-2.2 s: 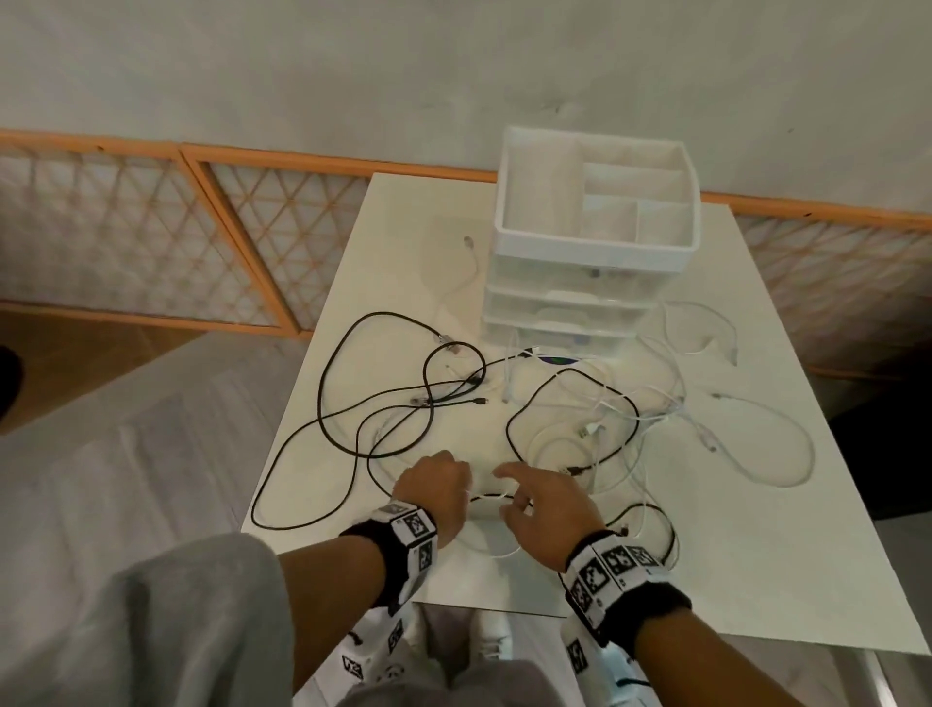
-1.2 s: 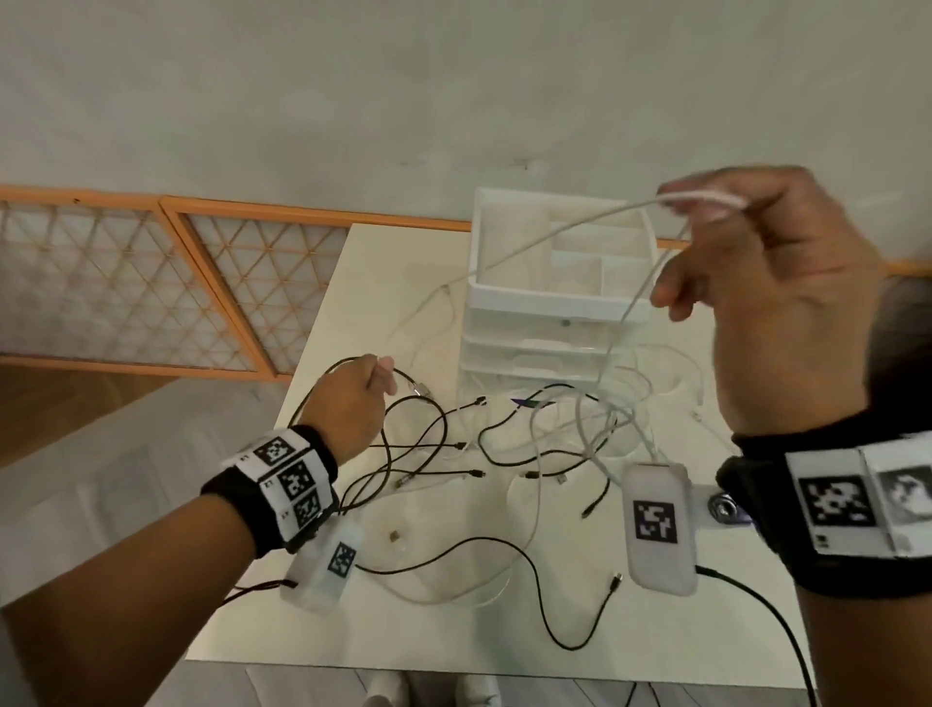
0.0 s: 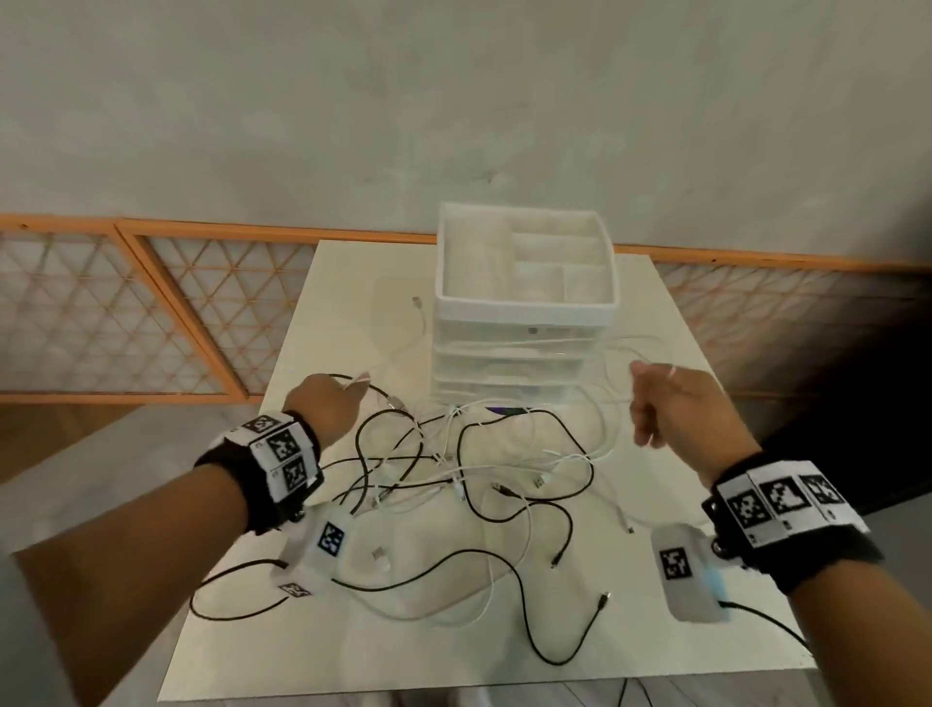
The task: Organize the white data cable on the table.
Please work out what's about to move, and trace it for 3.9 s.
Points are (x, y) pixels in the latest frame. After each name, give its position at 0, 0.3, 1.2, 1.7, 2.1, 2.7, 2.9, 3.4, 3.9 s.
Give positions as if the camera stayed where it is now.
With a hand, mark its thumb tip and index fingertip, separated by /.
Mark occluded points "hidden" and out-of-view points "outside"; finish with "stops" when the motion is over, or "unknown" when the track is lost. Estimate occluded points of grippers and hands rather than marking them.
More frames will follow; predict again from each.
white data cable: (539, 347) (538, 329) (495, 451) (435, 485) (437, 606) (431, 391) (446, 370) (490, 329) (643, 301)
left hand: (366, 371)/(344, 422) (402, 394)/(389, 415) (479, 444)/(485, 467) (367, 510)/(369, 524) (362, 568)/(359, 564) (383, 362)/(410, 389) (406, 390)/(414, 433) (388, 273)/(382, 300) (477, 440)/(476, 483)
right hand: (632, 363)/(633, 415) (683, 267)/(665, 269) (510, 466)/(508, 452) (469, 580)/(465, 564) (470, 528)/(470, 539) (437, 395)/(428, 390) (471, 363)/(464, 356) (571, 456)/(555, 460) (699, 266)/(691, 251)

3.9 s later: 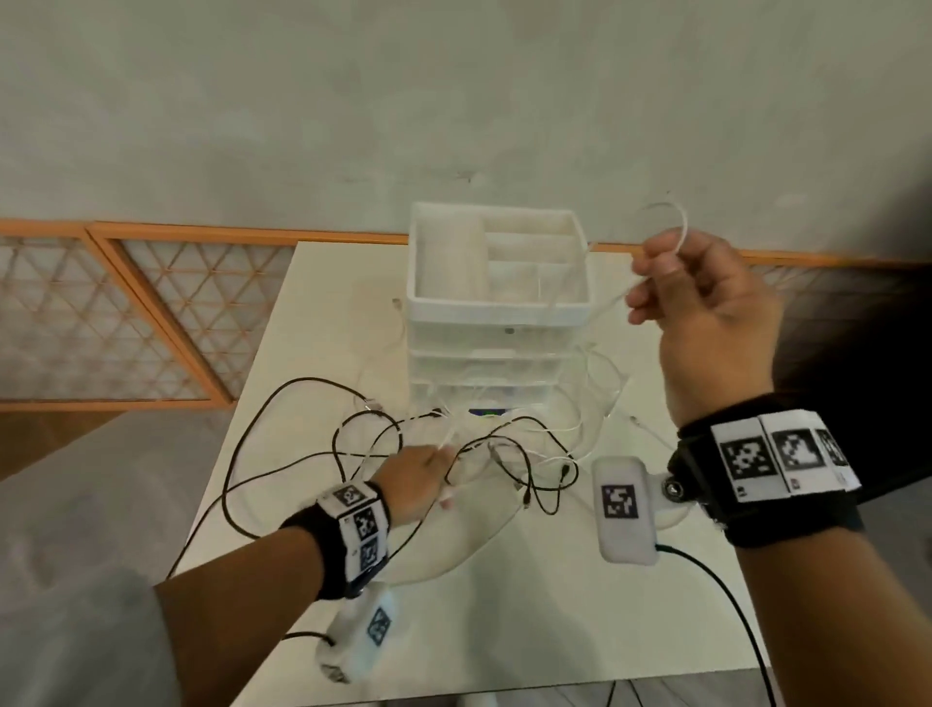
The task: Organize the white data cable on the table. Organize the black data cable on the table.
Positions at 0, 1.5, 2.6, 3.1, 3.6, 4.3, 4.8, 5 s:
white data cable: (612, 299) (521, 396) (487, 517) (503, 421) (527, 518) (549, 497) (551, 497) (575, 499)
thin black data cable: (524, 459) (524, 459) (488, 419) (502, 418) (507, 375) (562, 355) (556, 376) (553, 400)
left hand: (451, 443)/(450, 487) (516, 357)/(510, 403) (469, 416)/(470, 445) (412, 436)/(405, 466) (453, 366)/(456, 395) (461, 443)/(457, 471) (493, 398)/(498, 427) (514, 398)/(518, 428)
right hand: (664, 262)/(653, 247) (492, 410)/(490, 376) (497, 422)/(501, 423) (614, 344)/(618, 383) (522, 438)/(535, 367) (629, 310)/(641, 318) (612, 371)/(653, 297) (552, 395)/(558, 409)

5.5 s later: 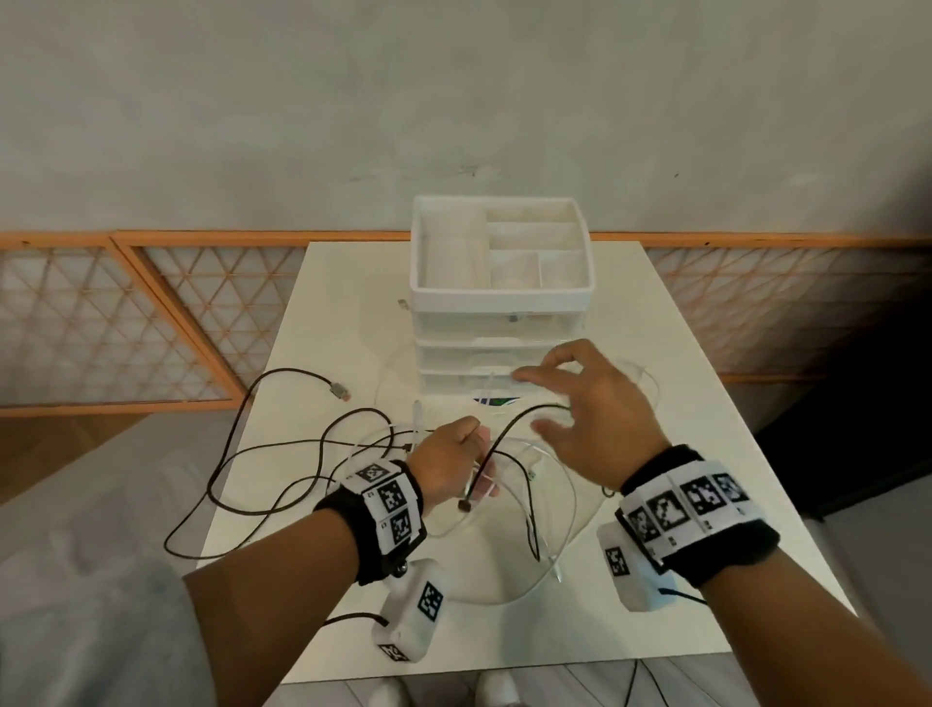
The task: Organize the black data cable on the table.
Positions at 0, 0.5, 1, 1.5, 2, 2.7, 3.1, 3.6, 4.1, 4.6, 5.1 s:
white data cable: (568, 496) (481, 409) (456, 439) (458, 487) (459, 411) (514, 353) (530, 360) (467, 502) (419, 504) (420, 511) (426, 502)
thin black data cable: (527, 411) (489, 469) (454, 443) (459, 403) (455, 413) (520, 362) (515, 360) (590, 366) (554, 388) (551, 384) (544, 369)
thick black data cable: (277, 459) (277, 459) (277, 459) (277, 459) (277, 459) (277, 459) (277, 459) (277, 459) (264, 483) (270, 490) (297, 387)
left hand: (485, 430)/(486, 452) (450, 432)/(453, 459) (431, 435)/(445, 452) (430, 403)/(439, 422) (420, 418)/(419, 440) (408, 390)/(403, 430) (415, 400)/(409, 429) (468, 416)/(464, 433) (261, 509)/(261, 486) (256, 526)/(267, 509) (399, 361)/(406, 358)
right hand: (533, 421)/(512, 377) (509, 411)/(502, 400) (467, 441)/(471, 444) (467, 428)/(464, 396) (463, 415)/(456, 415) (609, 314)/(625, 338) (597, 335)/(618, 313) (458, 443)/(435, 392) (418, 456)/(435, 469) (412, 464)/(427, 477) (422, 365)/(408, 370)

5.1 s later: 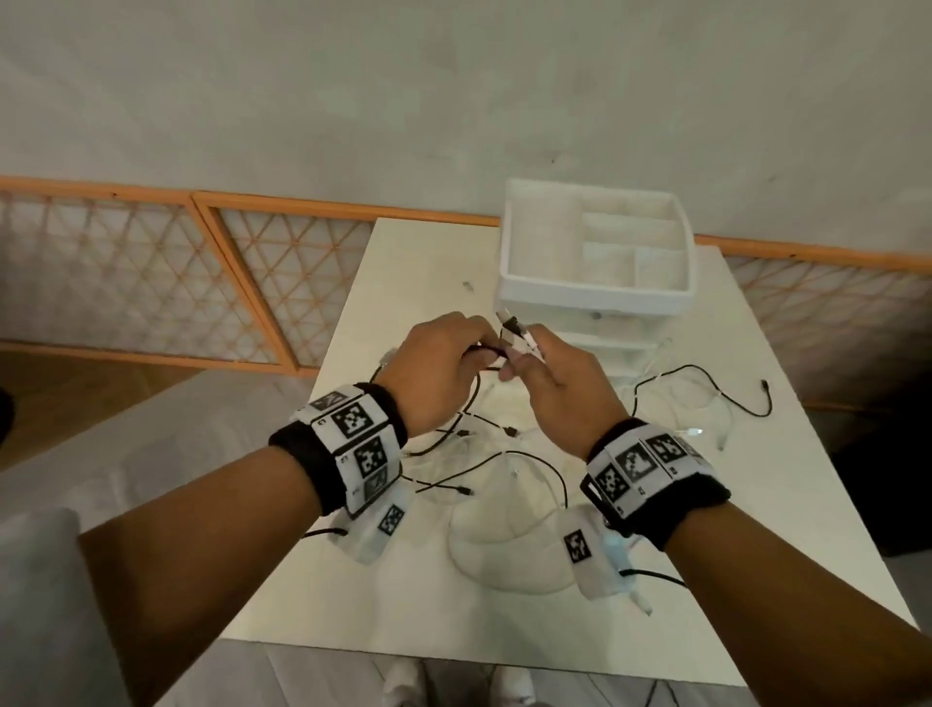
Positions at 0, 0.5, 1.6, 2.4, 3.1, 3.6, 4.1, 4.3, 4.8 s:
white data cable: (510, 496) (619, 489) hidden hidden hidden hidden hidden hidden hidden
thin black data cable: (663, 375) (672, 410) hidden hidden hidden hidden hidden hidden hidden
thick black data cable: (478, 372) (580, 416) hidden hidden hidden hidden hidden hidden hidden
bundle of black and white cables: hidden hidden (586, 397) (615, 419) (622, 326) (587, 365) (572, 404) (561, 419) (499, 442)
left hand: (492, 349)/(497, 347) (470, 384)/(477, 393) (573, 399)/(575, 333) (653, 350)/(632, 366) (495, 309)/(471, 353) (434, 353)/(440, 377) (558, 392)/(561, 405) (480, 439)/(483, 457) (423, 464)/(412, 467)
right hand: (516, 356)/(500, 359) (724, 384)/(717, 382) (591, 396)/(601, 426) (617, 370)/(599, 382) (781, 297)/(784, 285) (708, 308)/(715, 285) (577, 431)/(592, 444) (591, 423)/(595, 393) (432, 520)/(423, 474)

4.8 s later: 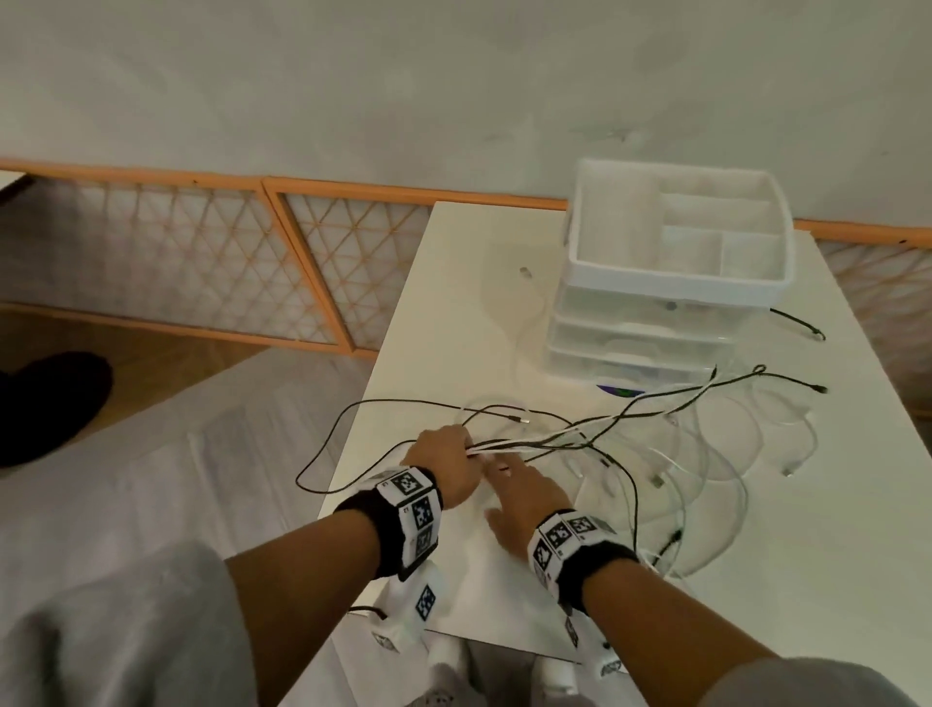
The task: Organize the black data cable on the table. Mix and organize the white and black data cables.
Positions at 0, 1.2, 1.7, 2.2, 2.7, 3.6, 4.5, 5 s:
bundle of black and white cables: (561, 434) (607, 390) (653, 408) (695, 391) (676, 380) (644, 423) (713, 386) (643, 387)
long white data cable: hidden hidden hidden hidden hidden (644, 588) (644, 588) (629, 556)
left hand: (482, 451)/(470, 454) (566, 403)/(551, 407) (566, 406)/(546, 431) (649, 359)/(649, 397) (621, 340)/(610, 392) (537, 408)/(535, 433) (649, 388)/(634, 410) (542, 370)/(531, 373)
right hand: (488, 507)/(480, 461) (655, 343)/(656, 357) (793, 385)/(808, 289) (781, 315)/(787, 330) (767, 369)/(761, 350) (709, 466)/(711, 432) (638, 511)/(614, 477) (711, 534)/(696, 525)

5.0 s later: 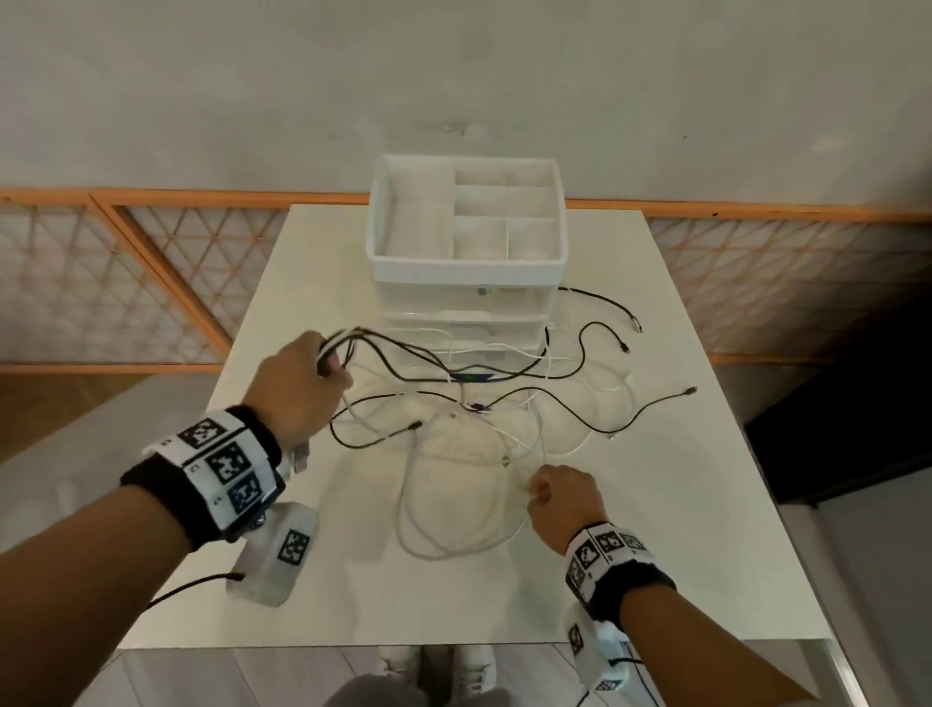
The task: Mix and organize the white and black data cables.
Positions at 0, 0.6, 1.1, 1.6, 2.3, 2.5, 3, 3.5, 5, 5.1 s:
bundle of black and white cables: (444, 372) (410, 384) (440, 354) (389, 288) (399, 335) (412, 331) (454, 325) (412, 324) (403, 353) (402, 350)
long white data cable: (473, 532) (503, 406) (412, 132) (534, 379) (559, 256) (530, 166) (496, 316) (481, 337) (563, 369) (553, 395)
left hand: (343, 368)/(328, 372) (325, 370)/(310, 398) (398, 332)/(413, 360) (268, 199)/(279, 223) (311, 281)/(309, 322) (333, 266)/(330, 308) (461, 326)/(443, 336) (371, 277)/(389, 275) (347, 306)/(306, 332) (347, 292)/(332, 327)
right hand: (539, 498)/(529, 492) (530, 288)/(544, 300) (485, 92)/(499, 145) (599, 361)/(606, 380) (582, 160)/(571, 126) (559, 123)/(554, 47) (467, 256)/(466, 260) (476, 339)/(493, 354) (609, 321)/(631, 241) (569, 325)/(574, 271)

